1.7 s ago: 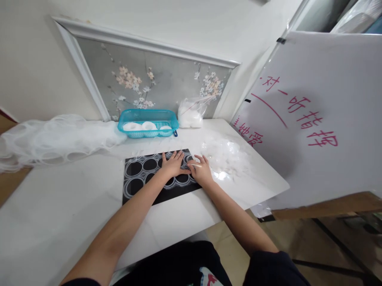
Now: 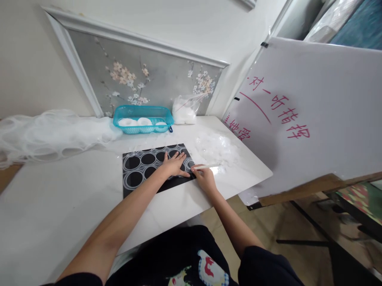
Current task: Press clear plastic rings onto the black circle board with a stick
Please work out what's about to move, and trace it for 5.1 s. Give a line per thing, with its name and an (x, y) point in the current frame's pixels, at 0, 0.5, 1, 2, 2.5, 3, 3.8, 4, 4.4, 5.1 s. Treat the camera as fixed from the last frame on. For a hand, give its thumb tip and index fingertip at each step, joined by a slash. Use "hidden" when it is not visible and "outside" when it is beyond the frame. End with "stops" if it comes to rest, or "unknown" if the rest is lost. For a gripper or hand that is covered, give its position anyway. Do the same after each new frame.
white stick tool: (207, 166) (197, 169) (196, 161) (189, 167) (190, 168) (189, 169) (183, 164) (180, 169) stops
left hand: (191, 177)/(188, 155) (190, 176)/(189, 156) (183, 175)/(184, 153) (174, 182)/(179, 158) (174, 183)/(179, 158) (175, 183)/(179, 158) (171, 178)/(171, 155) (164, 182)/(167, 160) stops
right hand: (193, 168)/(190, 170) (192, 169)/(187, 172) (188, 161)/(184, 163) (179, 171)/(176, 172) (179, 170)/(177, 172) (179, 171)/(176, 172) (176, 166)/(173, 168) (167, 175)/(165, 177) stops

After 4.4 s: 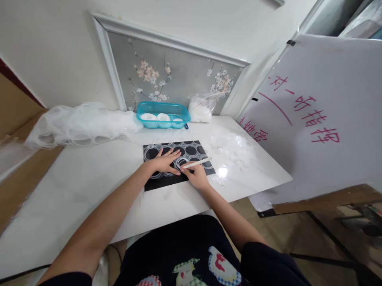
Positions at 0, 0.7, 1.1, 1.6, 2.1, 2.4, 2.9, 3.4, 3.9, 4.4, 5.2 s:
white stick tool: (195, 163) (196, 163) (195, 164) (186, 174) (200, 139) (186, 161) (182, 163) (181, 164) (176, 172) (189, 139) (168, 162)
left hand: (181, 174)/(182, 153) (181, 175)/(182, 153) (181, 175)/(183, 153) (181, 175)/(182, 153) (177, 172)/(177, 149) (170, 169)/(171, 159) (168, 178)/(171, 158) (165, 177)/(171, 158) (165, 176)/(169, 157) (166, 177)/(165, 152) (149, 179)/(154, 167)
right hand: (182, 168)/(180, 170) (182, 168)/(180, 169) (182, 168)/(179, 171) (181, 171)/(176, 172) (192, 142)/(187, 143) (170, 167)/(167, 168) (167, 171)/(164, 174) (167, 172)/(164, 174) (166, 173)/(161, 175) (182, 145)/(178, 145) (152, 176)/(150, 178)

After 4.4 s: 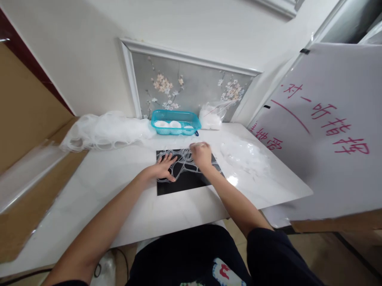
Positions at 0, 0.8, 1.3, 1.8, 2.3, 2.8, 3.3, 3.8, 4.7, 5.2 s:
white stick tool: (200, 145) (180, 167) (177, 171) (178, 171) (176, 173) (172, 185) (182, 170) (186, 165) (180, 170) (180, 169)
left hand: (177, 182)/(177, 157) (162, 183)/(166, 171) (161, 189)/(160, 188) (161, 193)/(162, 189) (161, 194)/(161, 189) (161, 195)/(162, 191) (161, 193)/(161, 191) (161, 188)/(162, 184) stops
right hand: (194, 151)/(189, 151) (165, 180)/(163, 181) (166, 180)/(162, 183) (166, 180)/(162, 182) (166, 180)/(162, 183) (168, 182)/(163, 183) (170, 174)/(166, 176) (172, 171)/(169, 174) (167, 178)/(165, 180) (167, 178)/(163, 180)

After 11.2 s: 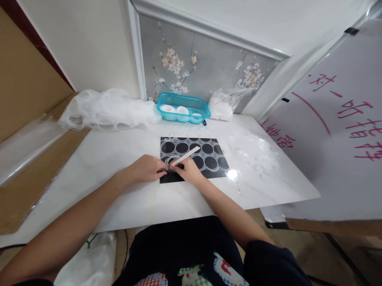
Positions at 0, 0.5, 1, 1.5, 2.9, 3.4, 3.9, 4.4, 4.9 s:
left hand: (164, 172)/(166, 173) (173, 177)/(169, 174) (174, 178)/(169, 173) (173, 177)/(168, 173) (172, 178)/(167, 174) (173, 179)/(170, 174) (176, 182)/(172, 173) stops

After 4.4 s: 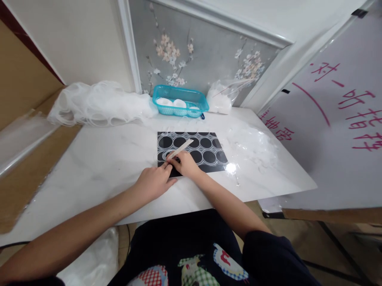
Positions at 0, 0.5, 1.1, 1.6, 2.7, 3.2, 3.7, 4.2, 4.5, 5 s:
white stick tool: (180, 149) (179, 152) (204, 98) (225, 96) (252, 93) (251, 99) (241, 99) (253, 97) (263, 96) (238, 102)
translucent sheet of die-cut rings: (189, 149) (189, 149) (187, 150) (189, 146) (232, 129) stops
bunch of clear plastic rings: hidden hidden (189, 111) (195, 118) (221, 123) (225, 128) (231, 117) (242, 115) (233, 133) (210, 133)
left hand: (174, 179)/(169, 170) (174, 179)/(168, 171) (173, 177)/(167, 173) (157, 129)/(157, 141) (213, 120)/(210, 130) (210, 110)/(204, 118) (215, 116)/(212, 122) (216, 119)/(214, 125) (218, 133)/(224, 97) (215, 134)/(221, 118)
right hand: (169, 159)/(166, 161) (169, 158)/(166, 161) (189, 109)/(186, 110) (197, 108)/(196, 112) (228, 105)/(227, 108) (237, 103)/(238, 101) (242, 94)/(233, 100) (253, 89)/(244, 98) (254, 104)/(241, 107) (226, 122)/(221, 125)

